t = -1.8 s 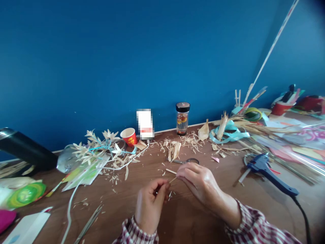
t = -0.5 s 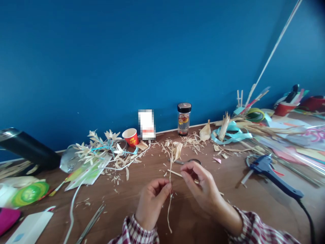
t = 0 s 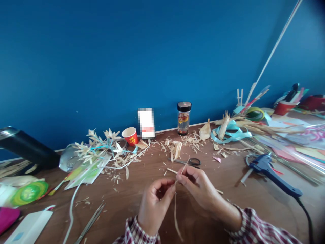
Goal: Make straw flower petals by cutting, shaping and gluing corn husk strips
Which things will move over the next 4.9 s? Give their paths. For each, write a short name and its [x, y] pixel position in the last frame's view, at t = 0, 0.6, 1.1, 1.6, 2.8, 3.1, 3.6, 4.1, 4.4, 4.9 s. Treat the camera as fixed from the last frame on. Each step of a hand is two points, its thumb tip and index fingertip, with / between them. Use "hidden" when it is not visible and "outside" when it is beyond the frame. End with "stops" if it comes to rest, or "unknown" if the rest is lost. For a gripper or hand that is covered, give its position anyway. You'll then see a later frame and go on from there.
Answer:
thin twisted corn husk strip: [176, 182] [170, 180] [173, 186] [174, 182] [174, 180] [174, 180] [172, 180] [172, 180] [173, 187] [177, 194]
left hand: [175, 187]/[174, 185] [171, 184]/[171, 185] [177, 191]/[174, 187] [173, 185]/[173, 193] [172, 187]/[175, 184] [170, 188]/[176, 182] [168, 187]/[174, 183] [171, 185]/[169, 176] [164, 179]/[167, 175] [173, 188]/[176, 183]
right hand: [179, 176]/[179, 182] [177, 181]/[178, 184] [181, 176]/[176, 179] [182, 175]/[178, 177] [176, 179]/[175, 184] [174, 181]/[173, 185] [174, 180]/[170, 182] [175, 179]/[172, 182] [177, 176]/[177, 180] [177, 184]/[173, 190]

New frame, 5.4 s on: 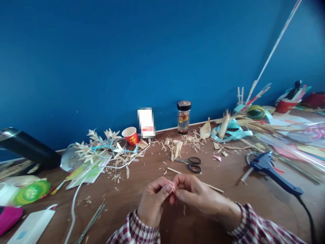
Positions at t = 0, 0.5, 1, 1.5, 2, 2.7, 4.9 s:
thin twisted corn husk strip: [173, 189] [172, 189] [176, 194] [175, 197] [179, 201] [177, 191] [156, 179]
left hand: [173, 185]/[172, 193] [171, 183]/[173, 187] [172, 184]/[172, 195] [175, 186]/[173, 195] [180, 192]/[178, 200] [179, 189]/[180, 196] [150, 186]/[153, 186]
right hand: [174, 192]/[173, 194] [174, 191]/[172, 199] [175, 190]/[173, 201] [178, 181]/[174, 180] [178, 188]/[178, 192] [179, 176]/[179, 182] unknown

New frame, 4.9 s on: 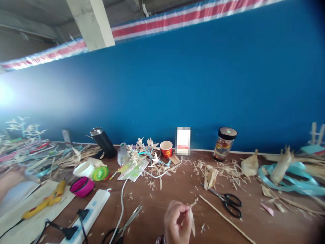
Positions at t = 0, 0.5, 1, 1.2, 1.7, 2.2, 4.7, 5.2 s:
thin twisted corn husk strip: [193, 205] [185, 200] [186, 200] [188, 201] [188, 202] [189, 202] hidden hidden
left hand: [187, 210]/[190, 211] [184, 208]/[184, 205] [185, 208]/[185, 205] [187, 209]/[186, 205] [187, 208]/[187, 206] [187, 208]/[188, 207] unknown

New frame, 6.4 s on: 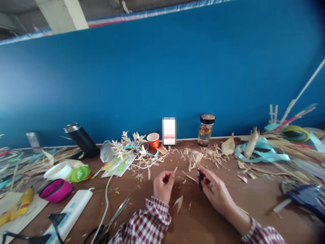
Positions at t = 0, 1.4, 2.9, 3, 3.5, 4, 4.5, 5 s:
thin twisted corn husk strip: [175, 171] [183, 182] [184, 181] [182, 184] [165, 176] [165, 173] [172, 176] [173, 179]
small black-handled scissors: [199, 174] [189, 189] [191, 192] [191, 192] [196, 183] stops
left hand: [175, 173]/[175, 175] [182, 183]/[183, 187] [183, 185]/[182, 190] [183, 185]/[182, 190] [168, 174]/[168, 174] [165, 172]/[166, 166] [173, 177]/[175, 178] [174, 178]/[174, 183]
right hand: [202, 180]/[197, 168] [197, 201]/[188, 182] [199, 202]/[190, 196] [199, 202]/[190, 196] [203, 192]/[196, 180] [203, 193]/[196, 176] [206, 190]/[196, 171] [206, 189]/[196, 170]

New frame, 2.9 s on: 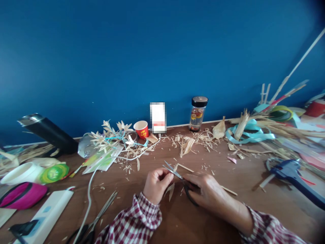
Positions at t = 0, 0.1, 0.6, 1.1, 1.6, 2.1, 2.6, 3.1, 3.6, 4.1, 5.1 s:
thin twisted corn husk strip: [175, 169] [173, 173] [155, 166] [154, 163] [162, 166] [163, 168] [160, 167] [161, 163] [159, 163] [160, 163] [163, 166]
small black-handled scissors: [182, 180] [183, 179] [187, 169] [187, 171] [188, 170] [188, 171] [182, 172] [185, 170] stops
left hand: [173, 174]/[173, 178] [174, 173]/[173, 178] [157, 164]/[158, 163] [154, 162]/[155, 156] [163, 167]/[165, 167] [164, 168]/[164, 172] [158, 167]/[158, 173] [162, 167]/[164, 162] [160, 164]/[161, 165] [161, 165]/[163, 163] [164, 165]/[166, 167]
right hand: [190, 188]/[181, 184] [190, 188]/[181, 184] [195, 178]/[188, 167] [195, 178]/[188, 162] [197, 175]/[187, 158] [197, 175]/[187, 158] [193, 175]/[185, 161] [196, 174]/[190, 155] stops

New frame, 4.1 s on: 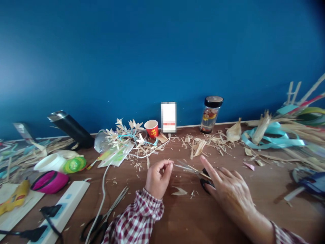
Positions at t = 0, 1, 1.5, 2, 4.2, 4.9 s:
thin twisted corn husk strip: [171, 163] [174, 166] [174, 166] [176, 168] hidden hidden
left hand: [172, 165]/[174, 163] [175, 166]/[177, 167] [175, 165]/[176, 170] [179, 168]/[179, 167] [168, 163]/[173, 163] [170, 165]/[174, 163]
right hand: [211, 177]/[203, 157] [209, 179]/[202, 159] [209, 179]/[201, 160] [210, 179]/[202, 158] [160, 142]/[161, 144] [154, 137]/[152, 138]

